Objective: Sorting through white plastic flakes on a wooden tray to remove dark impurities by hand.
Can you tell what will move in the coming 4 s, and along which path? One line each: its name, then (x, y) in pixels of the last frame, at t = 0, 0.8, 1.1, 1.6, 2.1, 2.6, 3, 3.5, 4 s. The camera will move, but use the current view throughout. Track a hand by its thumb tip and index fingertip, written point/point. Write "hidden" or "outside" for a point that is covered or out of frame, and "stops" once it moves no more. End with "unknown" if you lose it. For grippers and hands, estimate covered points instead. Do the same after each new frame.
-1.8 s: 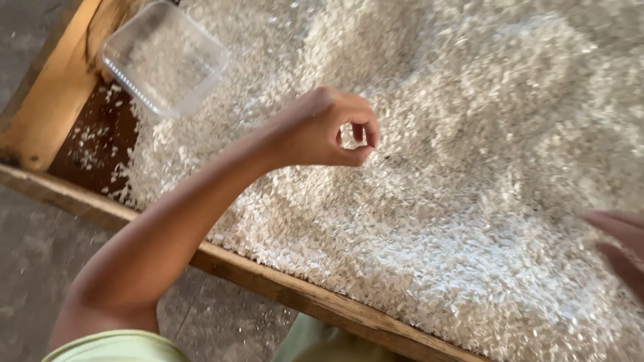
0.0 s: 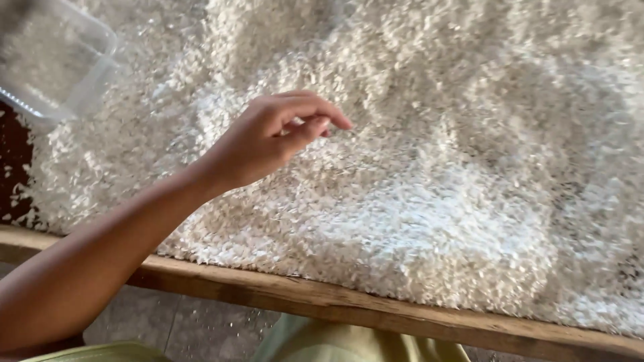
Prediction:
pile of white plastic flakes: (392, 151) (361, 139) (372, 146) (363, 151) (371, 151) (361, 160) (357, 164) (365, 163) (365, 163)
left hand: (322, 126)/(342, 129) (318, 130)/(334, 135) (322, 137)/(338, 147) (324, 149)/(340, 156) (322, 145)/(340, 152) (316, 129)/(331, 139) (310, 124)/(325, 132) (312, 132)/(327, 140) (327, 138)/(338, 147)

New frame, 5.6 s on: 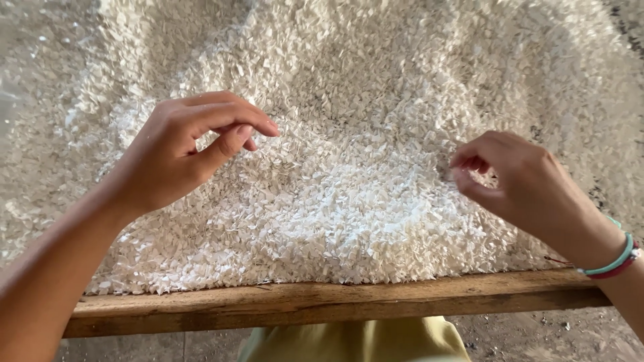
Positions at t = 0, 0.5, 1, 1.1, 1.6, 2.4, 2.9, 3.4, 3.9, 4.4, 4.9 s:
pile of white plastic flakes: (322, 141) (322, 141) (322, 141) (322, 141) (334, 155) (322, 142) (322, 135) (333, 135) (308, 141) (320, 154) (333, 150)
left hand: (249, 132)/(269, 138) (250, 132)/(271, 134) (245, 119)/(263, 123) (243, 116)/(260, 121) (246, 125)/(263, 128) (247, 133)/(266, 138) (252, 144)/(272, 145) (255, 157)/(277, 157) (133, 65)/(162, 60) (177, 98)/(202, 98) (192, 108)/(217, 112)

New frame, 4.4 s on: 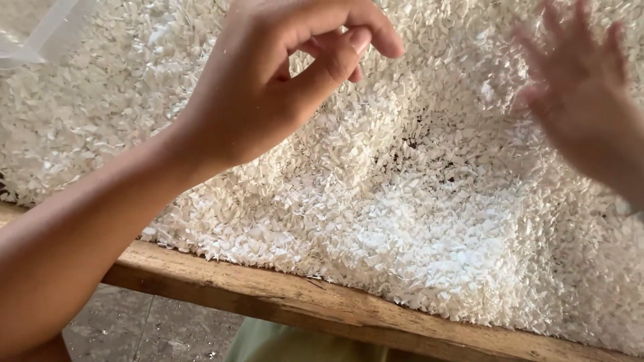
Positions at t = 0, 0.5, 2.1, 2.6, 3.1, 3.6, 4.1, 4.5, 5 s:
pile of white plastic flakes: (372, 141) (385, 140) (385, 140) (385, 140) (385, 140) (387, 161) (379, 163) (364, 150) (364, 144)
left hand: (357, 47)/(388, 56) (367, 65)/(398, 80) (396, 84)/(408, 103) (398, 72)/(409, 91) (382, 65)/(389, 80) (354, 45)/(360, 60) (366, 60)/(371, 76) (366, 71)/(374, 94) (365, 71)/(387, 86)
right hand: (516, 93)/(510, 21) (542, 70)/(536, 42) (519, 155)/(530, 142) unknown

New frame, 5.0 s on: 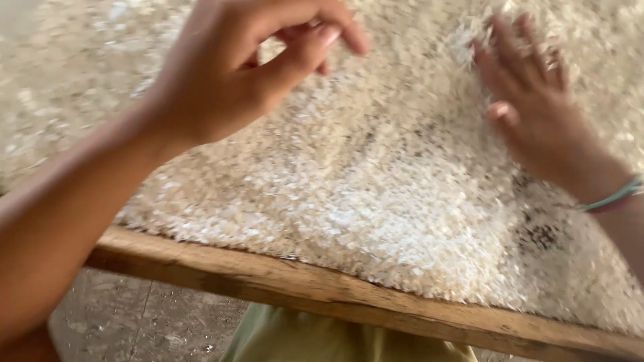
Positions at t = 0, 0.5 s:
pile of white plastic flakes: (352, 131) (324, 133)
left hand: (323, 29)/(350, 49) outside
right hand: (496, 101)/(474, 34) (317, 179)/(266, 139)

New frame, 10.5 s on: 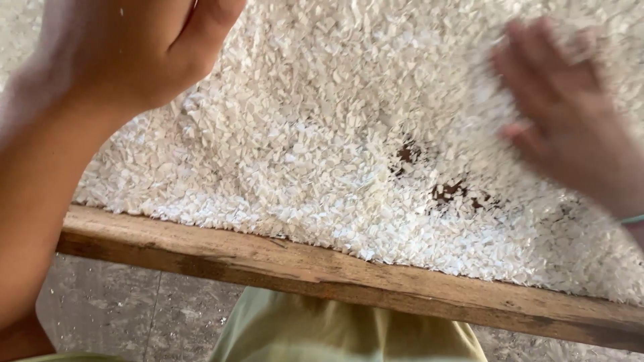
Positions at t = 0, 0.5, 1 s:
pile of white plastic flakes: (352, 121) (361, 113) (349, 105)
right hand: (507, 124)/(490, 52) (477, 153)/(466, 83) (449, 115)/(447, 33)

